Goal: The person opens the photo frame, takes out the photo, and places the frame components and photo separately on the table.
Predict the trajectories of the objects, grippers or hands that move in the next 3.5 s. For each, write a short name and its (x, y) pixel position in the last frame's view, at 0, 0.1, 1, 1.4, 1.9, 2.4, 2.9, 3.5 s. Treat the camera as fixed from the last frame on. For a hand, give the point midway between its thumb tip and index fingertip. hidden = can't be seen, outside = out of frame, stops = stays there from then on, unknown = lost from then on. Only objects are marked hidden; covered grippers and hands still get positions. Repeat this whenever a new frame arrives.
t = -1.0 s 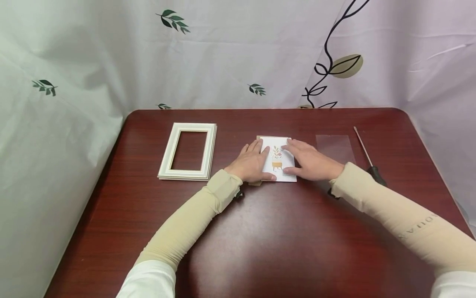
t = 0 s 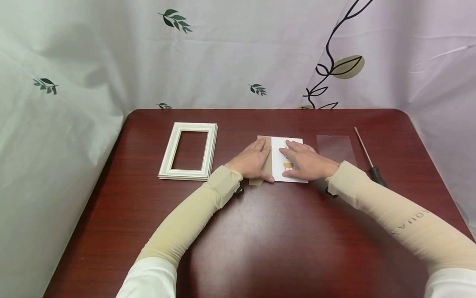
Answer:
brown cardboard backing board: (271, 158) (271, 158) (266, 158) (262, 158) hidden hidden hidden (254, 156)

